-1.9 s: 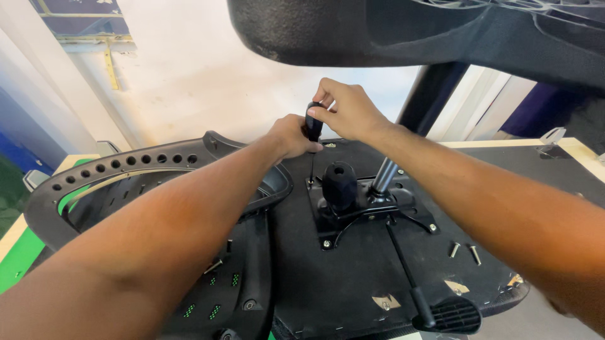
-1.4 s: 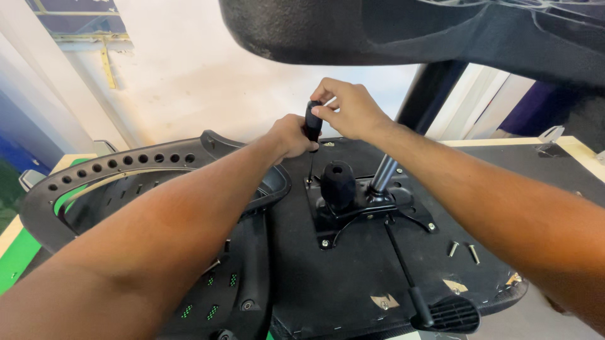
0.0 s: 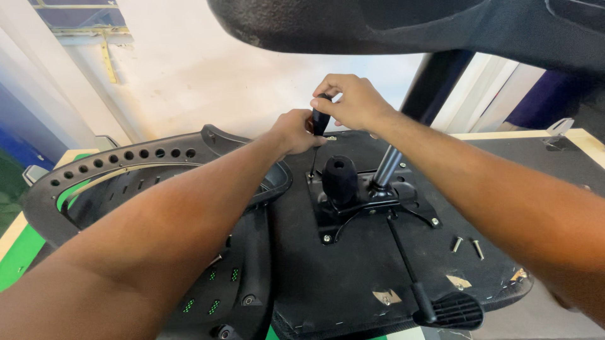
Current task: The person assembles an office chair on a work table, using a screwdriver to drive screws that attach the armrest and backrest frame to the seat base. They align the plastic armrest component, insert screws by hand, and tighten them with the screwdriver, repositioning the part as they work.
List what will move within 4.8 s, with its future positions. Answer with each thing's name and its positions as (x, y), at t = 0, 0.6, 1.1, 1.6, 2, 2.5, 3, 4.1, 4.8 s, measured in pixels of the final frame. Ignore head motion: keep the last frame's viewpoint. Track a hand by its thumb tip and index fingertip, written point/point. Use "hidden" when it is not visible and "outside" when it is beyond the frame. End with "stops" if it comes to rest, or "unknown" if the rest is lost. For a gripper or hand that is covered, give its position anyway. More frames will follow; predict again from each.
right hand: (314, 104)/(317, 100) (313, 106)/(321, 97) (318, 106)/(327, 96) (319, 104)/(323, 97) (319, 99)/(325, 86) (309, 100)/(323, 94) (314, 104)/(328, 98) stops

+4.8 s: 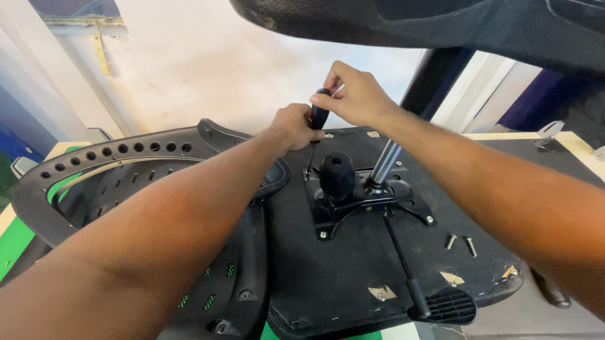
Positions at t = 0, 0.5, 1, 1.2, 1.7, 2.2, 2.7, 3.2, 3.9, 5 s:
right hand: (314, 100)/(330, 91) (311, 100)/(332, 93) (315, 96)/(328, 94) (312, 101)/(333, 96) (315, 101)/(332, 94) (319, 99)/(327, 93) (312, 102)/(333, 96) (318, 102)/(323, 90) (320, 102)/(318, 87) (324, 109)/(324, 97)

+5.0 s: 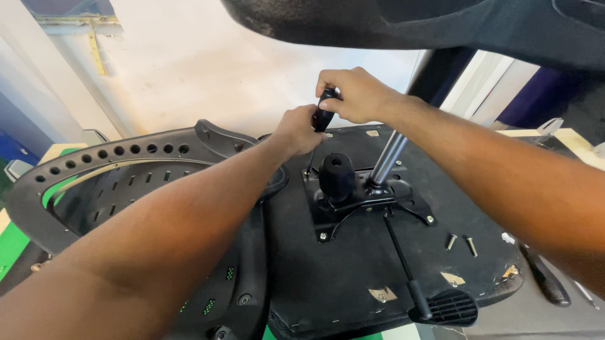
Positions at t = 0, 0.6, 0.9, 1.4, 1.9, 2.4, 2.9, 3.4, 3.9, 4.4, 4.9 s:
right hand: (323, 108)/(323, 96) (315, 106)/(326, 94) (314, 103)/(337, 98) (328, 107)/(321, 97) (318, 103)/(332, 95) (311, 98)/(328, 92) (330, 107)/(326, 91) (314, 103)/(344, 106) (326, 106)/(320, 96) (318, 109)/(326, 99) (308, 104)/(338, 108)

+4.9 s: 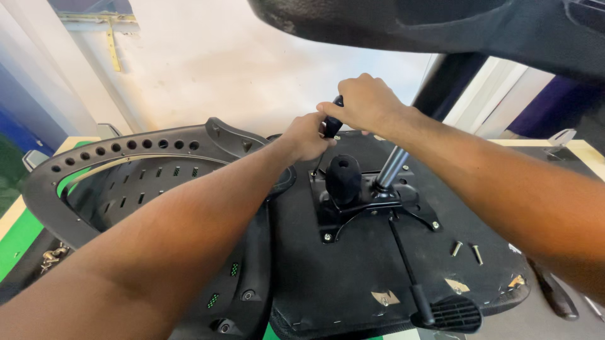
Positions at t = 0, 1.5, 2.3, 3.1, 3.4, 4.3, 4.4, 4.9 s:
black-handled screwdriver: (330, 128) (326, 161) (285, 258) (298, 270) (301, 274) (285, 309) stops
black plastic loop armrest: (155, 147) (155, 147) (166, 158) (172, 174) (183, 170) (190, 172) (187, 171) (182, 169)
left hand: (332, 143)/(329, 124) (305, 182)/(305, 167) (194, 232)/(204, 215) (146, 262)/(173, 250) (140, 253)/(167, 239) (262, 248)/(259, 254) (261, 250)/(260, 263) (234, 243)/(244, 250)
right hand: (321, 107)/(350, 112) (319, 137)/(320, 140) (239, 242)/(251, 223) (251, 238)/(269, 211) (254, 249)/(277, 225) (236, 272)/(256, 265) stops

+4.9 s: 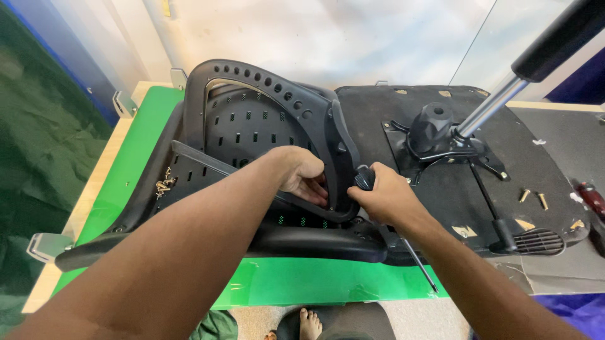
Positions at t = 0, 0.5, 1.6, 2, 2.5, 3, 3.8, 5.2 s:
black-handled screwdriver: (394, 227) (395, 224) (388, 203) (386, 185) (363, 157) (369, 154) (373, 149) (354, 75)
black plastic loop armrest: (274, 106) (275, 103) (283, 86) (328, 85) (309, 86) (300, 87) (263, 115) (266, 124)
left hand: (321, 177)/(325, 186) (328, 126)/(321, 145) (314, 93)/(326, 102) (351, 53)/(352, 72) (310, 57)/(361, 48) (298, 51)/(338, 44) (166, 88)/(207, 104) (223, 99)/(191, 102)
right hand: (349, 191)/(364, 187) (350, 192)/(363, 187) (337, 174)/(334, 132) (356, 142)/(353, 136) (342, 101)/(335, 118) (345, 118)/(345, 122) (346, 119)/(349, 122) (341, 87)/(347, 72)

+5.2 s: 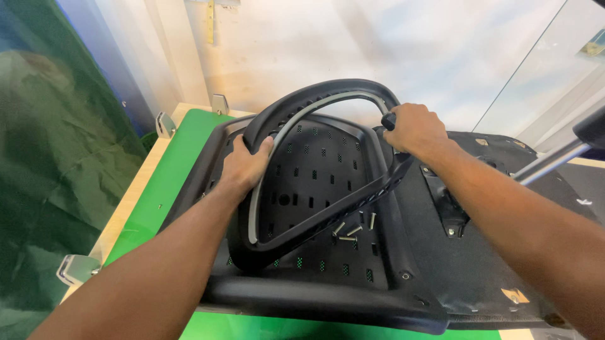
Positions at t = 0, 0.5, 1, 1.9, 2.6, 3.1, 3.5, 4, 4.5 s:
black-handled screwdriver: (402, 126) (388, 110) (411, 103) (393, 106) (331, 114) (333, 111) (331, 116) (295, 155) (305, 162)
left hand: (272, 139)/(237, 136) (280, 145)/(240, 141) (283, 144)/(244, 141) (283, 143)/(240, 145) (281, 143)/(240, 144) (262, 183)/(235, 164) (257, 200)/(237, 180) (255, 204)/(237, 180) (256, 228)/(242, 190)
right hand: (388, 136)/(393, 121) (382, 125)/(387, 116) (369, 115)/(371, 107) (361, 110)/(361, 110) (305, 133)/(301, 124) (306, 131)/(300, 119) (298, 129)/(296, 116) (269, 181)/(263, 166) (270, 175)/(268, 157)

